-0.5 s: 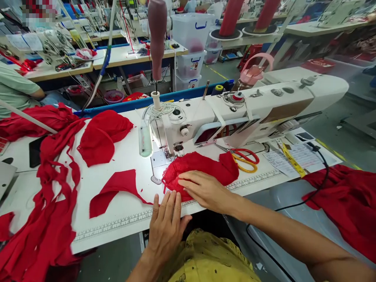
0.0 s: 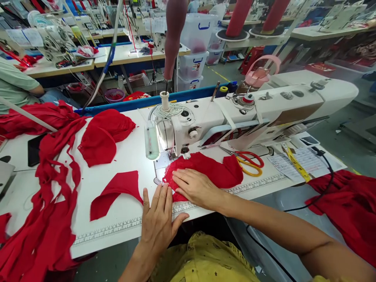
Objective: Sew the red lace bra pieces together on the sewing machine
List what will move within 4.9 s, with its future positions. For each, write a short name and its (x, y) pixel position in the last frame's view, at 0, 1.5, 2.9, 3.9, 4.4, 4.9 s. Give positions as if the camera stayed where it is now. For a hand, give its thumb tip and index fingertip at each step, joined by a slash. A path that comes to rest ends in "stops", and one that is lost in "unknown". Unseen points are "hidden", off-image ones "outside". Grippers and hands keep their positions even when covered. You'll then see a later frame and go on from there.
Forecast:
red bra piece with cup and side band: (197, 167) (201, 162) (199, 162) (195, 165) (188, 171) (175, 212)
left hand: (186, 210)/(173, 188) (185, 200)/(176, 181) (171, 198)/(178, 187) (165, 198)/(177, 188) (142, 202)/(152, 193) (162, 234)/(163, 249)
right hand: (178, 186)/(171, 178) (177, 180)/(175, 168) (184, 191)/(173, 168) (181, 181)/(173, 169) (185, 185)/(181, 177) (149, 188)/(143, 191)

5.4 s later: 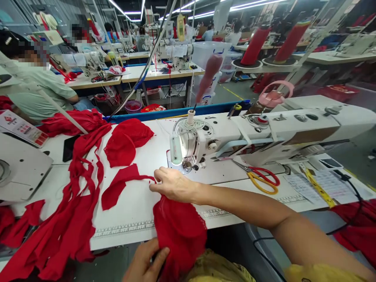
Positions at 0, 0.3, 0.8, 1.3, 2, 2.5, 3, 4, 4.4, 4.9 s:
red bra piece with cup and side band: (179, 227) (203, 212) (204, 183) (227, 164) (227, 163) (229, 161) stops
left hand: (171, 250)/(170, 260) (196, 201)/(198, 213) (158, 187)/(167, 182) (182, 189)/(188, 186) (175, 186)/(181, 175) (184, 188)/(189, 176) (187, 184)/(191, 173) unknown
right hand: (159, 186)/(153, 189) (162, 181)/(156, 175) (201, 209)/(189, 191) (210, 184)/(197, 181) (194, 171)/(187, 172) (198, 172)/(197, 172) (195, 175)/(194, 175) (192, 181)/(191, 182) stops

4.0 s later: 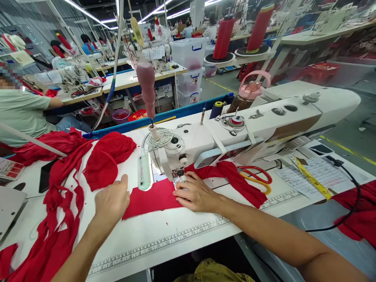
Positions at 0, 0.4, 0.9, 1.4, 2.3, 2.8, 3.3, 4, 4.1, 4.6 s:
red bra piece with cup and side band: (209, 172) (206, 171) (206, 171) (201, 179) (201, 191) (201, 191) (210, 174) stops
red lace bra cup: (100, 168) (100, 168) (100, 168) (99, 173) (110, 256) (140, 241) (155, 220) (154, 231) stops
right hand: (177, 195)/(177, 196) (177, 196)/(177, 195) (177, 196)/(175, 194) (178, 199)/(174, 202) (139, 251)/(126, 226) (140, 250)/(156, 245) (175, 192)/(174, 190) (175, 198)/(174, 195) stops

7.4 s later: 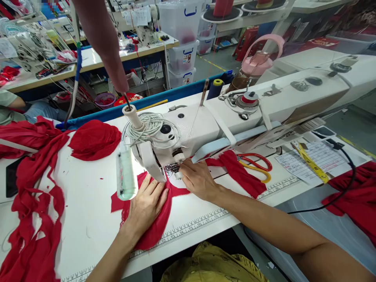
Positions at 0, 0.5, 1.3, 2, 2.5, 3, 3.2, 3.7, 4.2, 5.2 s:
red bra piece with cup and side band: (219, 163) (217, 163) (209, 164) (208, 164) (208, 164) (208, 165) (208, 164) (210, 164) (210, 164) (232, 205)
red lace bra cup: (154, 218) (152, 218) (136, 202) (134, 206) (129, 203) (131, 205) (131, 205) (132, 202) (134, 201) (126, 188)
left hand: (164, 188)/(168, 180) (165, 191)/(167, 182) (156, 192)/(162, 186) (162, 197)/(169, 190) (159, 189)/(166, 183) (159, 193)/(167, 186) (161, 194)/(169, 186) (158, 187)/(166, 181) (162, 191)/(168, 184) (152, 186)/(164, 181)
right hand: (179, 169)/(175, 169) (174, 175)/(176, 177) (173, 209)/(175, 202) (174, 209)/(176, 204) (173, 205)/(170, 196) (173, 206)/(171, 198) (174, 204)/(172, 198) (172, 203)/(170, 194) (173, 201)/(173, 195) (183, 250)/(178, 227)

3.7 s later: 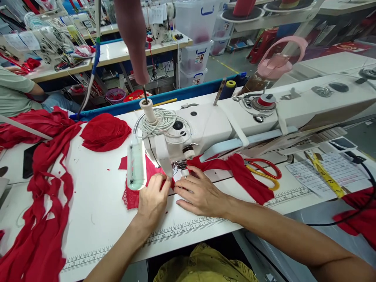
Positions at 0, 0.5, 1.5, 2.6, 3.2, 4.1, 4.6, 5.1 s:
red bra piece with cup and side band: (216, 164) (217, 165) (236, 208) (195, 231) (192, 234) (189, 227) stops
red lace bra cup: (136, 194) (138, 192) (130, 182) (149, 168) (149, 168) (147, 170) (146, 166) (146, 169)
left hand: (162, 182)/(170, 178) (166, 187)/(172, 181) (156, 181)/(168, 177) (161, 182)/(172, 179) (158, 183)/(170, 180) (160, 181)/(170, 177) (154, 185)/(170, 179) (162, 183)/(170, 178)
right hand: (175, 199)/(174, 190) (176, 197)/(176, 192) (183, 245)/(179, 223) (185, 187)/(173, 188) (186, 191)/(173, 192) (189, 186)/(173, 186) (189, 190)/(173, 190) (189, 186)/(175, 186)

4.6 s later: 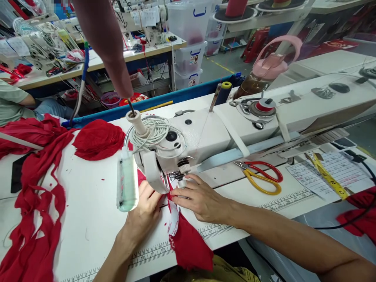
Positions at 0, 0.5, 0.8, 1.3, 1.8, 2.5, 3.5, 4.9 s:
red bra piece with cup and side band: (189, 243) (188, 240) (189, 241) (164, 243) (136, 228) (143, 223) (151, 221) (152, 215)
red lace bra cup: (142, 177) (142, 181) (145, 180) (145, 185) stops
left hand: (151, 196)/(168, 188) (159, 193)/(168, 187) (154, 194)/(155, 190) (154, 229)/(148, 241) (128, 212)/(128, 214) (153, 239)/(157, 239) (176, 230)/(165, 197) (176, 219)/(167, 196)
right hand: (189, 199)/(172, 200) (189, 195)/(173, 195) (189, 190)/(172, 187) (191, 186)/(176, 187) (185, 198)/(171, 198) (180, 203)/(171, 203) (170, 198)/(169, 193) (180, 205)/(175, 207)

